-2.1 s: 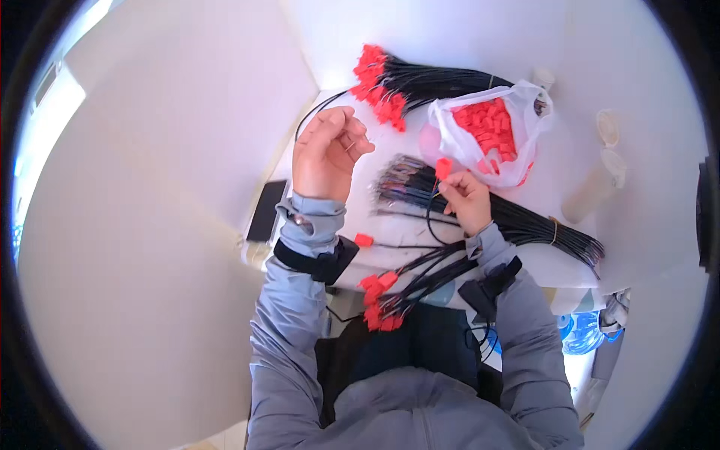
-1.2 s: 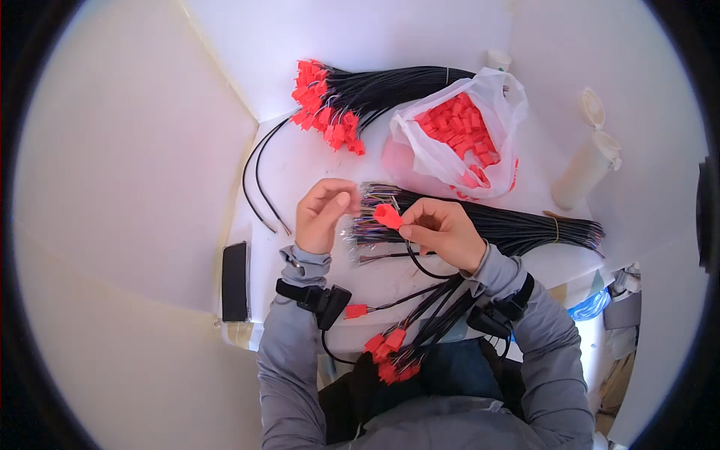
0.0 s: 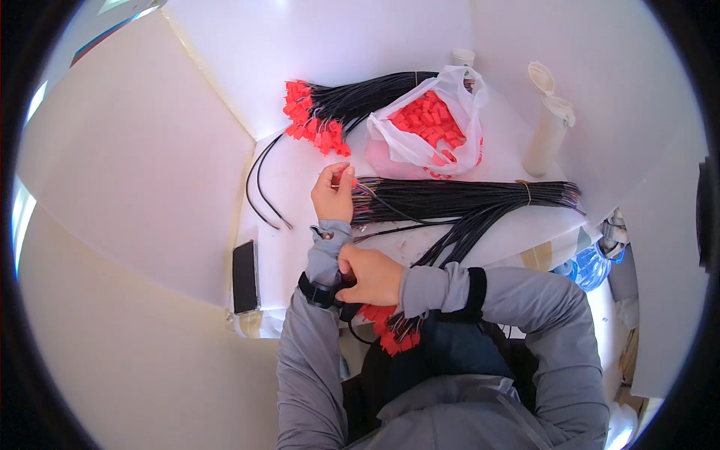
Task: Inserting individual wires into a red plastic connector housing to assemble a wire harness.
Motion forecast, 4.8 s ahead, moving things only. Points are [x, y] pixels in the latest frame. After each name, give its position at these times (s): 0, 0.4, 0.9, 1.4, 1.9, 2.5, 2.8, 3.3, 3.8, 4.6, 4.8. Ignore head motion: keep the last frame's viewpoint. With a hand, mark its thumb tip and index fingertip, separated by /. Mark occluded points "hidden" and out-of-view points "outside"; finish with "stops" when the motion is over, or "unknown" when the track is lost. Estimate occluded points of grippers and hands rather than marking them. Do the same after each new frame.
black cable with red connector: [347, 180] [350, 186] [353, 188] [347, 194] [349, 194] [350, 195] [350, 197] [344, 193] [341, 193] [351, 202] [356, 206]
left hand: [350, 168]/[349, 166] [363, 186]/[357, 178] [354, 178]/[355, 175] [351, 187]/[352, 182] [353, 187]/[354, 182] [354, 188]/[354, 183] [352, 188]/[353, 183] [337, 183]/[341, 179] [328, 188]/[336, 182] [342, 204]/[346, 192] [349, 208]/[353, 196]
right hand: [338, 292]/[346, 264] [341, 311]/[344, 291] [534, 400]/[537, 398] outside outside outside outside outside [516, 335]/[521, 332] [380, 201]/[380, 203] [380, 213]/[378, 216]

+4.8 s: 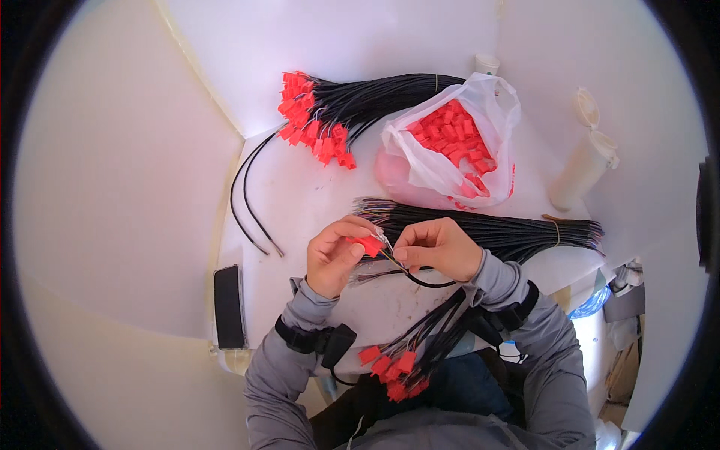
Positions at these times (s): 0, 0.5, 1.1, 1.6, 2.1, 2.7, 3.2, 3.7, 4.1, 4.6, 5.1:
black cable with red connector: [369, 244] [368, 253] [362, 257] [361, 256] [359, 250] [366, 245] [375, 245] [376, 242] [378, 246] [374, 244] [379, 249]
left hand: [361, 248]/[367, 233] [361, 247]/[371, 241] [384, 261]/[380, 255] [383, 260]/[381, 257] [374, 252]/[376, 246] [368, 249]/[368, 232] [375, 249]/[375, 232] [376, 247]/[374, 228] [382, 256]/[373, 236] [380, 254]/[370, 236] [385, 258]/[373, 239]
right hand: [399, 255]/[395, 256] [400, 258]/[401, 258] [398, 264]/[401, 264] [400, 260]/[402, 259] [401, 256]/[402, 257] [406, 248]/[401, 242] [407, 243]/[406, 256] [412, 258]/[414, 266] [412, 260]/[415, 265] [407, 252]/[412, 241] [406, 259]/[409, 248]

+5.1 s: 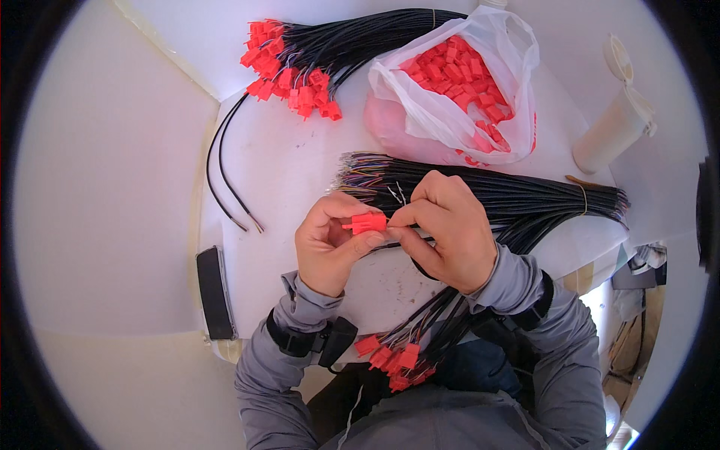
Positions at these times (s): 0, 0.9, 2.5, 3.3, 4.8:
left hand: [377, 234]/[361, 210] [376, 233]/[367, 210] [368, 229]/[364, 195] [375, 228]/[365, 197] [366, 226]/[361, 192]
right hand: [404, 235]/[407, 223] [407, 231]/[412, 221] [402, 242]/[410, 246] [407, 235]/[413, 229] [412, 213]/[406, 223]

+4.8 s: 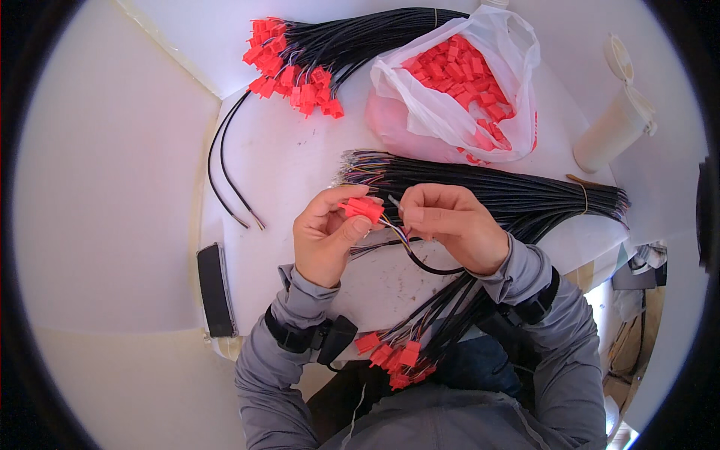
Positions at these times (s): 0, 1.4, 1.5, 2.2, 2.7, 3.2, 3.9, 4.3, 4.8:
black cable with red connector: [364, 209] [375, 219] [375, 219] [364, 343] [382, 360] [355, 344] stops
black cable with bare terminals: hidden hidden hidden [419, 237] [419, 237] [398, 243] [406, 191] [399, 200] [438, 262]
left hand: [367, 223]/[362, 188] [380, 233]/[374, 194] [380, 233]/[375, 194] [280, 189]/[311, 156] [287, 191]/[317, 171] [288, 189]/[318, 179] [265, 191]/[290, 184] [351, 201]/[356, 183] [381, 238]/[382, 242]
right hand: [413, 210]/[407, 219] [400, 238]/[401, 237] [400, 238]/[401, 238] [397, 329]/[391, 324] [421, 353]/[410, 348] [413, 263]/[410, 260] [435, 205]/[440, 198] [433, 208]/[434, 200] [442, 208]/[443, 199]

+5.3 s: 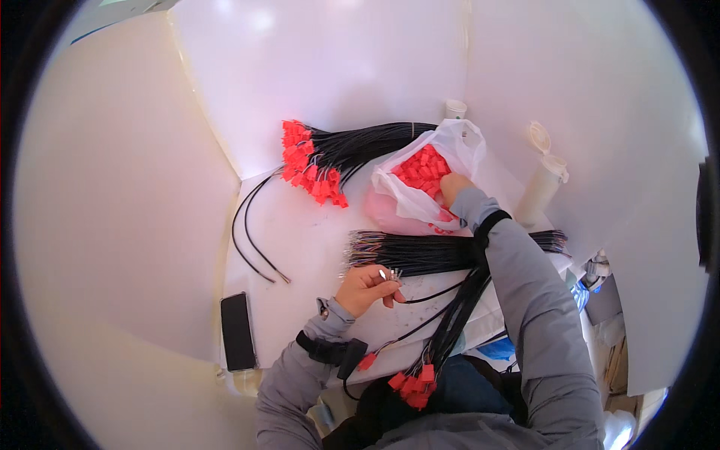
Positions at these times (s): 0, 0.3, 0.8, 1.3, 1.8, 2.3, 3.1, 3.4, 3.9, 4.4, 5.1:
black cable with bare terminals: [428, 298] [414, 278] [390, 274] hidden hidden hidden hidden hidden hidden hidden hidden
curved black cable: [234, 222] [234, 222] [234, 222] [234, 223] [231, 129] [238, 98] [229, 221] [236, 219] stops
red plastic connector housing: hidden hidden hidden hidden hidden hidden [276, 260] [276, 253] hidden hidden [459, 183]
left hand: [394, 285]/[396, 287] [380, 266]/[381, 265] [351, 255]/[354, 249] [311, 243]/[319, 237] [317, 240]/[329, 235] [318, 240]/[329, 236] [304, 256]/[314, 240] [317, 243]/[330, 232] [316, 239]/[325, 237] [312, 237]/[322, 236] [329, 242]/[348, 239]
right hand: [445, 195]/[446, 191] [444, 193]/[445, 188] [305, 203]/[308, 200] [258, 270]/[259, 265] [240, 150]/[252, 159] [247, 115]/[250, 122] [261, 245]/[269, 252] [259, 244]/[262, 245] [453, 186]/[456, 188] [452, 195]/[454, 192] [462, 183]/[468, 178]

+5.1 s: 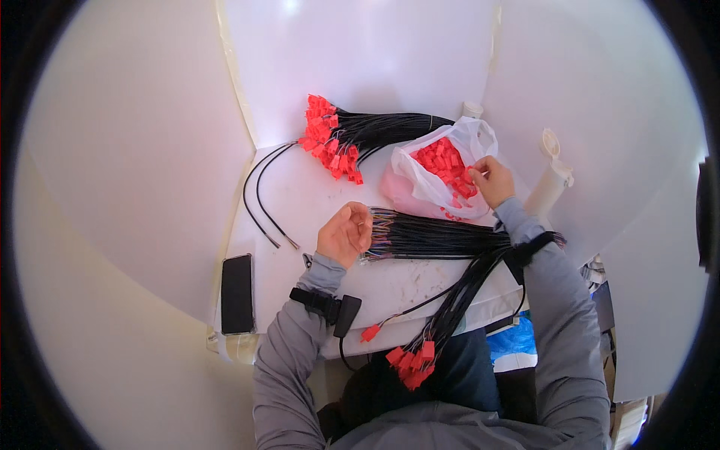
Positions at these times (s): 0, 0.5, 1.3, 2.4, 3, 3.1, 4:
black cable with bare terminals: hidden hidden hidden [432, 244] [414, 255] [412, 256] [406, 264]
red plastic connector housing: [469, 174] [426, 247] [401, 256] [396, 244] [348, 223] [347, 224] [379, 254]
left hand: [345, 210]/[363, 210] [399, 250]/[405, 231] [399, 270]/[398, 257] [392, 249]/[390, 239] [343, 219]/[345, 216] [339, 219]/[343, 214] [397, 251]/[399, 249]
right hand: [473, 175]/[478, 171] [440, 252]/[433, 228] [418, 262]/[412, 243] [455, 213]/[439, 214] [431, 246]/[436, 242] [429, 246]/[435, 241] [416, 266]/[414, 253]

